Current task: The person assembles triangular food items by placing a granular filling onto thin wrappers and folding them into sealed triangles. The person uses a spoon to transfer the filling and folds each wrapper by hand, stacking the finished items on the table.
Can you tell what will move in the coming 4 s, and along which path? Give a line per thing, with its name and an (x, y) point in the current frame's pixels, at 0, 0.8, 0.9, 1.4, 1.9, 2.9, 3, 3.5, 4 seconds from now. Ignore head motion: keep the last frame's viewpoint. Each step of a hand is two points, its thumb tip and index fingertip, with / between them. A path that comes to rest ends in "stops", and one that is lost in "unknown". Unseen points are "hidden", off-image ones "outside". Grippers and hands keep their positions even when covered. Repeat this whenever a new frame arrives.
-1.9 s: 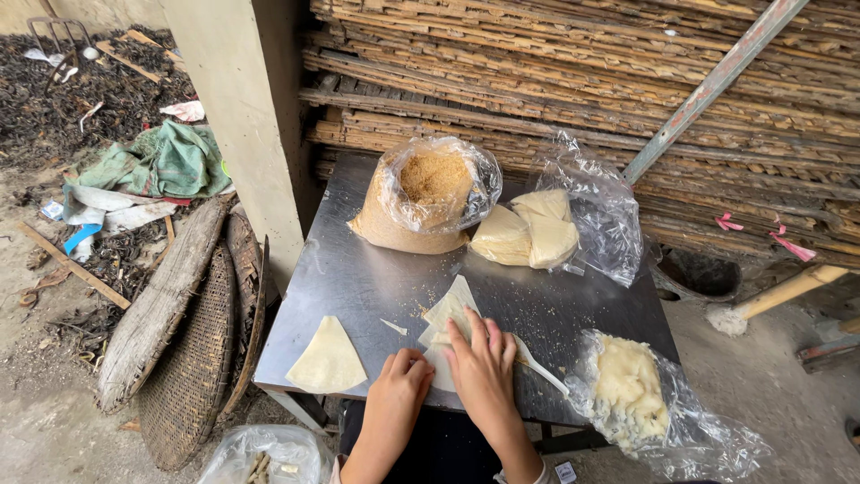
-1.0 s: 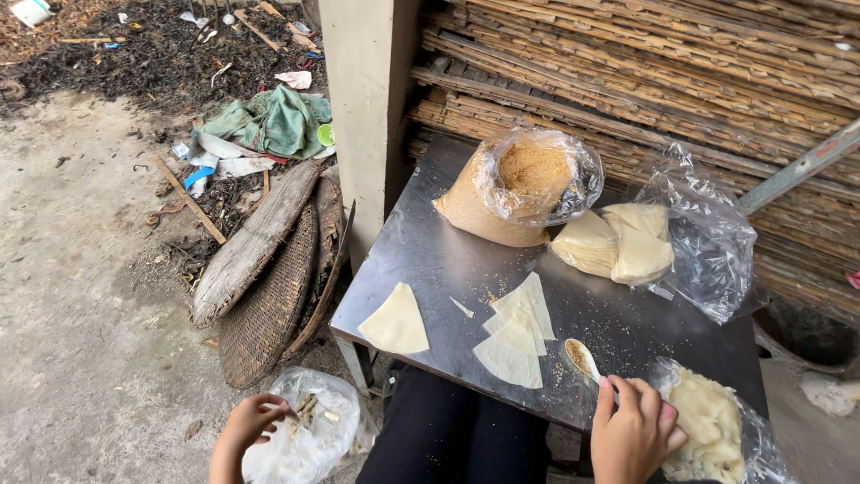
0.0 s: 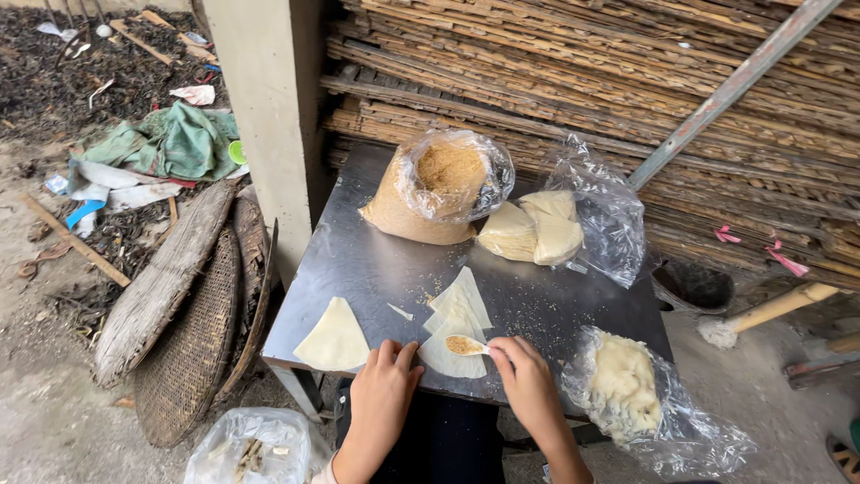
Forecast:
white plastic spoon: (473, 347) (437, 178) (428, 178) (487, 199) (478, 345) (510, 341) (519, 343) stops
left hand: (420, 369)/(414, 342) (424, 354)/(434, 340) (422, 355)/(434, 341) (423, 361)/(429, 350) (430, 357)/(432, 352) (448, 361)/(457, 347) (446, 363)/(459, 341) (441, 372)/(453, 357) (446, 371)/(449, 358)
right hand: (492, 349)/(493, 343) (454, 169)/(451, 183) (449, 171)/(439, 183) (519, 204)/(512, 205) (499, 345)/(498, 344) (527, 347)/(529, 345) (536, 347)/(539, 346) (482, 373)/(488, 362) (461, 376)/(465, 350)

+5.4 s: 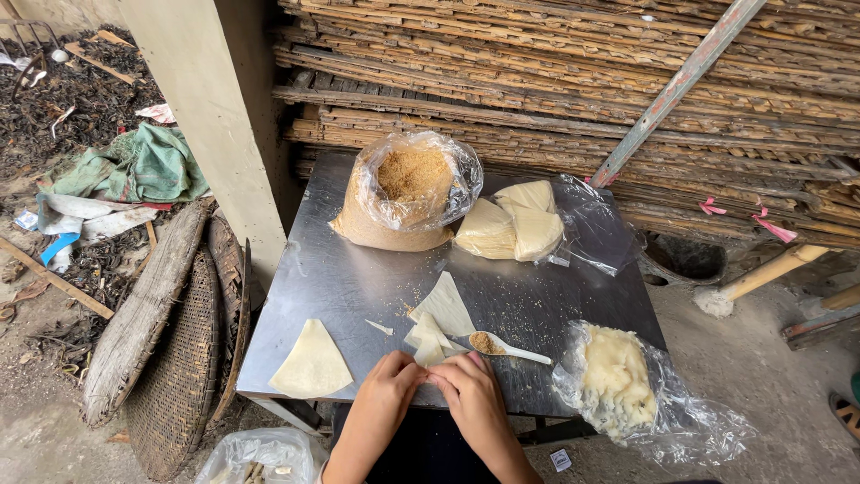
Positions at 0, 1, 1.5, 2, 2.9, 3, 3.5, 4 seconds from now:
thin triangular wrapper: (429, 358) (427, 348) (427, 340) (429, 339) (431, 315) (436, 313) (433, 328) (493, 326)
left hand: (422, 381)/(422, 373) (426, 367)/(425, 355) (420, 363)/(423, 346) (421, 355)/(422, 341) (420, 354)/(416, 350) (420, 354)/(414, 351) (424, 362)/(416, 351) (426, 380)/(417, 375)
right hand: (431, 379)/(432, 368) (432, 366)/(432, 354) (432, 358)/(430, 344) (429, 353)/(431, 339) (430, 322)/(443, 285) (435, 316)/(453, 279) (434, 336)/(442, 328) (496, 342)/(504, 334)

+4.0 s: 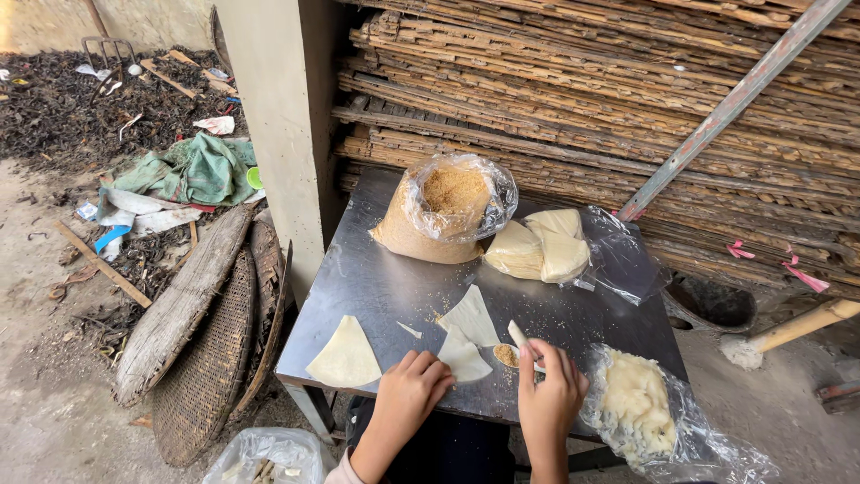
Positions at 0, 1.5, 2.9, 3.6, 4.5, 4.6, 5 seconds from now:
white plastic spoon: (512, 358) (495, 370) (465, 375) (513, 359) stops
left hand: (453, 379)/(445, 373) (402, 435)/(398, 429) (434, 400)/(428, 394) (445, 412)/(450, 387) (444, 384)/(438, 380) (445, 375)/(438, 373) (444, 383)/(443, 376)
right hand: (522, 349)/(530, 343) (527, 376)/(532, 376) (488, 394)/(495, 384) (485, 404)/(498, 386) (448, 398)/(454, 381) (451, 381)/(453, 374) (456, 376)/(454, 368)

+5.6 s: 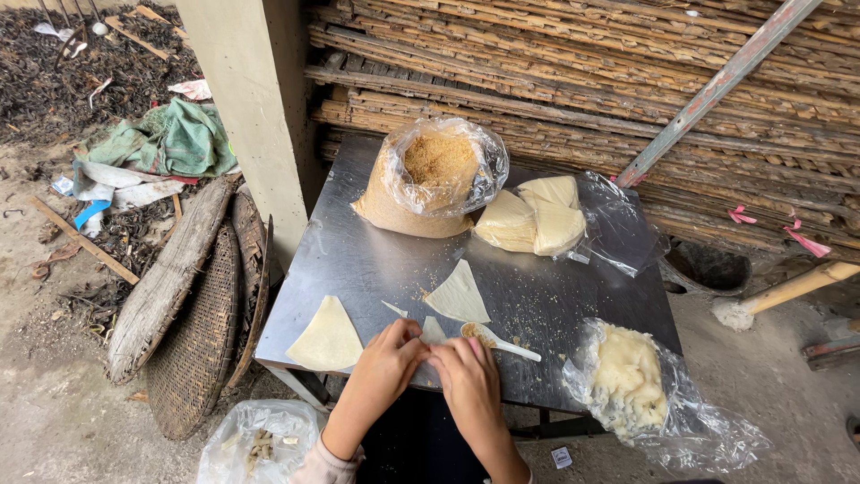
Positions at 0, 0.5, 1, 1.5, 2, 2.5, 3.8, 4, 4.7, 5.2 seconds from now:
white plastic spoon: (499, 343) (499, 343) (499, 343) (499, 343) (499, 343) (499, 343) (483, 340) (493, 338) (454, 155) (463, 165)
thin triangular wrapper: (458, 294) (458, 294) (458, 294) (458, 294) (458, 294) (458, 294) (458, 294) (458, 294) (470, 295) (455, 345)
left hand: (426, 354)/(421, 348) (422, 350)/(423, 337) (420, 348)/(422, 334) (420, 353)/(423, 339) (417, 352)/(424, 334) (425, 351)/(431, 328) (342, 479)/(336, 475) (321, 471)/(317, 464) (450, 317)/(455, 305) (449, 367)/(451, 361)
right hand: (431, 358)/(433, 343) (430, 349)/(432, 335) (430, 345)/(434, 327) (427, 353)/(432, 341) (429, 345)/(434, 331) (437, 344)/(446, 324) (510, 354)/(515, 350) (520, 351)/(523, 349) (473, 139)/(475, 136) (489, 158)/(486, 162)

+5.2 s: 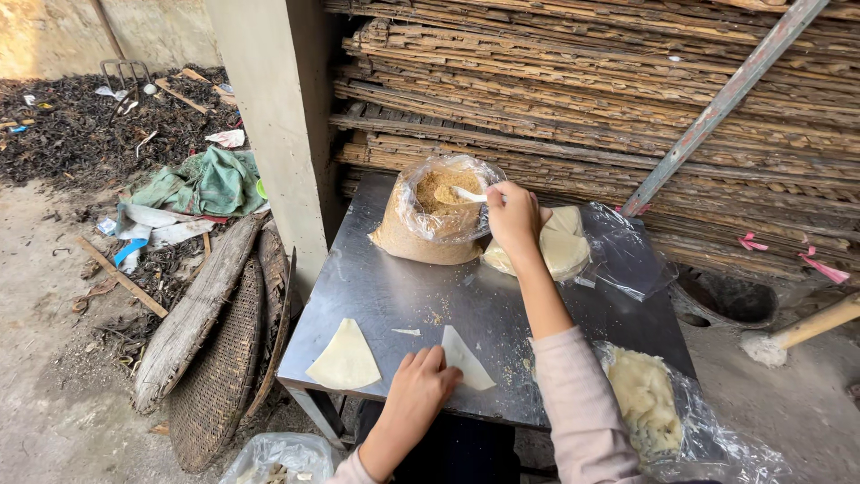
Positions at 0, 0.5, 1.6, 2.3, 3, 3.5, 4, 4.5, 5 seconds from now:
white plastic spoon: (466, 195) (472, 355) (509, 355) stops
thin triangular wrapper: (462, 360) (452, 379) (457, 374) (452, 370) (452, 356) (452, 357) (452, 353) (449, 350) (451, 344)
left hand: (457, 381)/(458, 376) (439, 404)/(442, 393) (446, 404)/(446, 376) (441, 409)/(445, 391) (448, 380)/(449, 370) (442, 378)/(445, 368) (442, 374)/(444, 365) (442, 367)/(441, 359) (441, 362)/(443, 346)
right hand: (491, 189)/(489, 193) (498, 349)/(496, 352) (520, 368)/(529, 352) (457, 408)/(468, 375) (456, 373)/(460, 367) (455, 376)/(452, 366) (448, 379)/(452, 359) (455, 376)/(451, 358) (456, 368)/(449, 349)

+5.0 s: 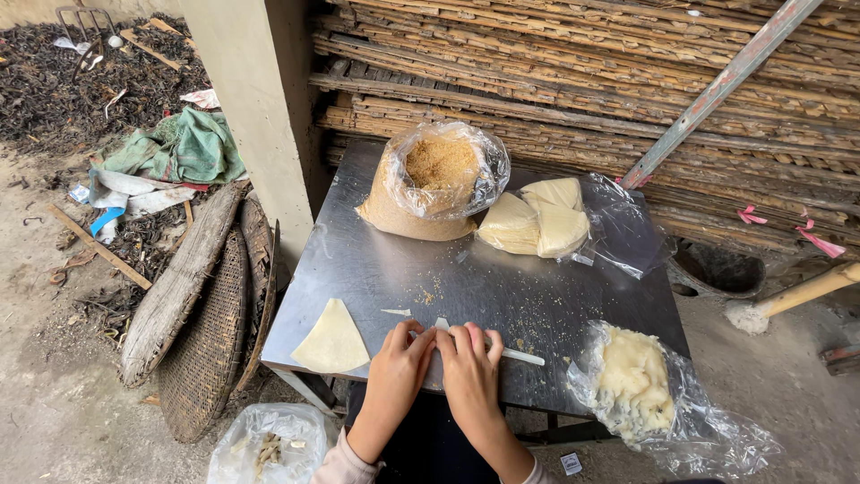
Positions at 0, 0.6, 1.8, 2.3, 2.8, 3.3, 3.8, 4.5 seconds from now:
white plastic spoon: (509, 354) (509, 354) (488, 351) (517, 323) (532, 315) (517, 316) (526, 323) (526, 323)
thin triangular wrapper: (441, 328) (438, 329) (419, 358) (255, 452) hidden hidden hidden hidden
left hand: (430, 348)/(432, 330) (430, 346)/(433, 324) (410, 372)/(409, 350) (270, 446)/(271, 447) (255, 405)/(250, 398) (325, 371)/(321, 354) (350, 383)/(351, 376) (408, 398)/(402, 380)
right hand: (445, 353)/(439, 333) (444, 345)/(440, 326) (514, 371)/(517, 354) (548, 339)/(562, 330) (558, 341)/(574, 333) (518, 352)/(530, 334) (414, 397)/(416, 360) (446, 348)/(449, 344)

